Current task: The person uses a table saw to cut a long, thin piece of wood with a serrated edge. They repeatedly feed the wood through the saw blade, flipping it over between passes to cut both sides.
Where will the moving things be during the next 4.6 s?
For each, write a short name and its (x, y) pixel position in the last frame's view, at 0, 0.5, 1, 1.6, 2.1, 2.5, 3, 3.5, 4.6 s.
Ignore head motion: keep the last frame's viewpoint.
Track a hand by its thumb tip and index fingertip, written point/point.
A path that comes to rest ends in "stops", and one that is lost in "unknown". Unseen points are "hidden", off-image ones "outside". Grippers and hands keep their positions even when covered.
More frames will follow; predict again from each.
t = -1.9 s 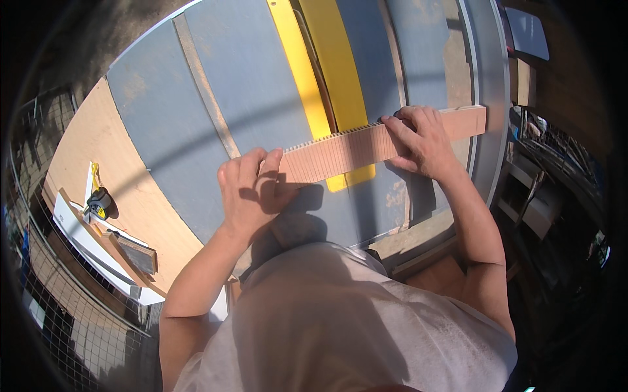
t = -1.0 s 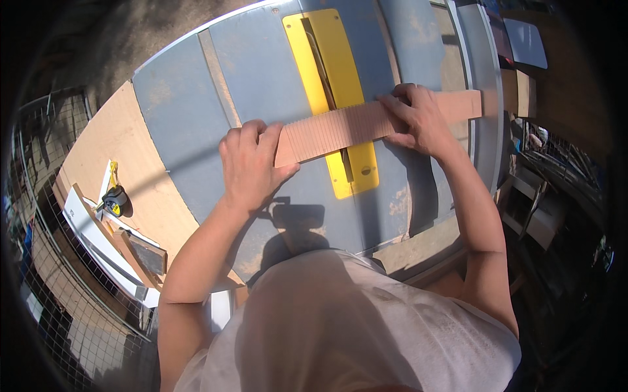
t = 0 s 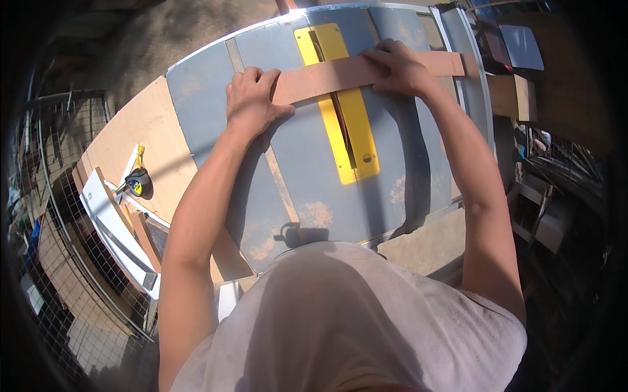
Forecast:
long kerf-cut wood strip: (343, 73) (352, 60) (378, 160) (371, 162) (368, 164) (365, 157) (363, 146) (356, 113) (359, 48)
left hand: (288, 111)/(278, 74) (282, 98)/(278, 65) (316, 190)/(308, 161) (316, 198)/(308, 165) (320, 197)/(309, 165) (314, 193)/(306, 157) (313, 182)/(302, 145) (302, 150)/(292, 111) (284, 95)/(270, 58)
right hand: (380, 85)/(365, 49) (395, 63)/(389, 37) (412, 159)/(404, 140) (401, 168)/(391, 139) (401, 171)/(393, 136) (400, 165)/(391, 130) (398, 154)/(387, 119) (390, 122)/(380, 86) (404, 60)/(400, 26)

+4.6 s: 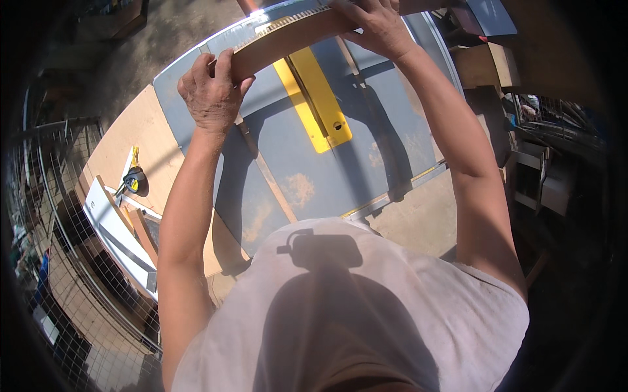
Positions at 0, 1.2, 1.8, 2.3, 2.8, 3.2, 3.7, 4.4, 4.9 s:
long kerf-cut wood strip: (306, 29) (336, 157) (342, 152) (343, 139) (338, 144) (340, 146) (338, 146) stops
left hand: (251, 83)/(233, 52) (269, 182)/(268, 172) (278, 182)/(275, 168) (282, 177)/(274, 151) (283, 178)/(277, 151) (283, 177)/(276, 158) (284, 182)/(277, 158) (284, 183)/(282, 165) (283, 184)/(276, 151)
right hand: (350, 31)/(337, 2) (355, 160)/(342, 146) (366, 155)/(351, 140) (367, 144)/(351, 118) (377, 147)/(364, 123) (381, 145)/(365, 124) (381, 143)/(365, 123) (379, 144)/(365, 124) (376, 143)/(358, 114)

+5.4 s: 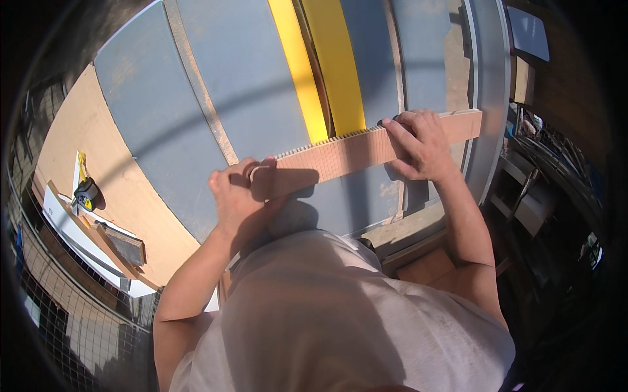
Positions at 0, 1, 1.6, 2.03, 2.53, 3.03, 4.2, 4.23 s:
long kerf-cut wood strip: (351, 153) (351, 154) (347, 140) (342, 126) (342, 109) (340, 86) (339, 43) (338, 42)
left hand: (279, 198)/(269, 160) (275, 193)/(264, 158) (270, 183)/(263, 143) (267, 173)/(258, 127) (267, 157)/(251, 114) (258, 135)/(244, 89) (245, 98)/(228, 51) (245, 96)/(228, 49)
right hand: (392, 160)/(386, 120) (390, 160)/(384, 121) (391, 148)/(383, 108) (389, 135)/(383, 93) (385, 122)/(380, 77) (383, 103)/(374, 56) (378, 60)/(361, 13) (377, 58)/(361, 12)

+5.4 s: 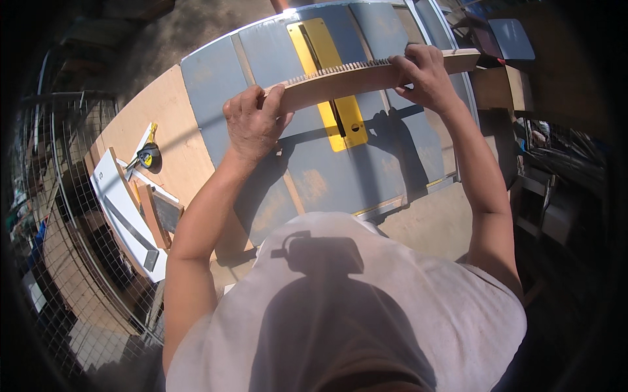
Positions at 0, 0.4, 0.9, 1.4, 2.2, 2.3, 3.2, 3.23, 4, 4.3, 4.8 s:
long kerf-cut wood strip: (358, 79) (364, 136) (375, 135) (379, 129) (367, 111) (360, 111) (358, 108) (358, 109) (359, 109) (352, 104) (347, 81)
aluminium rip fence with sliding rails: (453, 64) (453, 64) (453, 64) (456, 94) (462, 106) stops
left hand: (286, 116)/(284, 89) (309, 167)/(307, 141) (305, 173)/(300, 143) (303, 172)/(297, 142) (294, 170)/(285, 138) (291, 172)/(280, 141) (296, 168)/(285, 135) (297, 168)/(285, 135) (304, 164)/(293, 130) (296, 162)/(284, 128) (289, 155)/(269, 119)
right hand: (400, 82)/(390, 61) (403, 135)/(392, 114) (430, 122)/(448, 100) (464, 140)/(480, 135) (443, 180)/(445, 178) (421, 182)/(421, 179) (382, 194)/(389, 188) (382, 193)/(388, 188) (382, 182)/(384, 180) (308, 222)/(306, 217) (278, 213)/(274, 188)

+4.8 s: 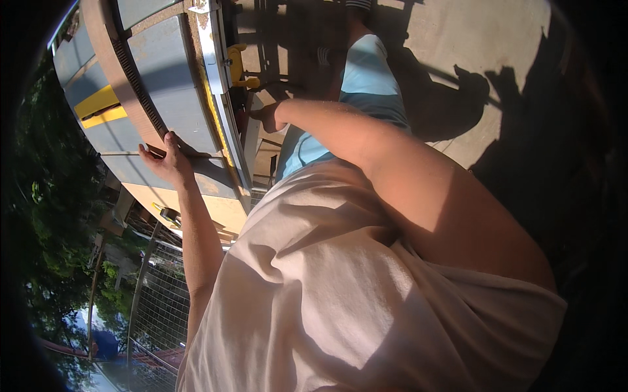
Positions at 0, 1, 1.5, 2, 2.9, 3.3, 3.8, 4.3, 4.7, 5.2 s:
long kerf-cut wood strip: (116, 64) (148, 45) (139, 61) (180, 61) (140, 81) stops
left hand: (169, 133)/(143, 141) (191, 120)/(160, 129) (187, 145)/(158, 157) (226, 152)/(189, 163) unknown
right hand: (270, 127)/(249, 113) (333, 56)/(316, 37) unknown

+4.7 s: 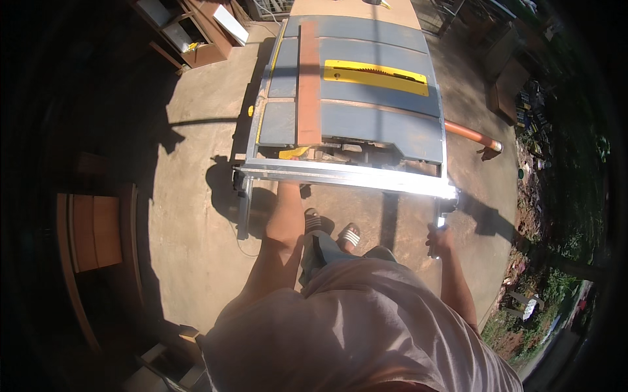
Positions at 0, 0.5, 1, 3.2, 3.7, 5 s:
long kerf-cut wood strip: (309, 82) (309, 82) (309, 82) (309, 82) (309, 82) (310, 69)
aluminium rip fence with sliding rails: (348, 177) (349, 176) (345, 188) (336, 241) stops
left hand: (287, 146)/(295, 141) (244, 203)/(221, 201) (250, 210)/(243, 210) (165, 289)/(165, 291) (129, 147)/(130, 148) (295, 34)/(316, 25)
right hand: (428, 225)/(430, 227) (430, 216)/(437, 214) (425, 226)/(433, 224) (278, 147)/(296, 148) (286, 167)/(301, 172) (237, 133)/(237, 135)

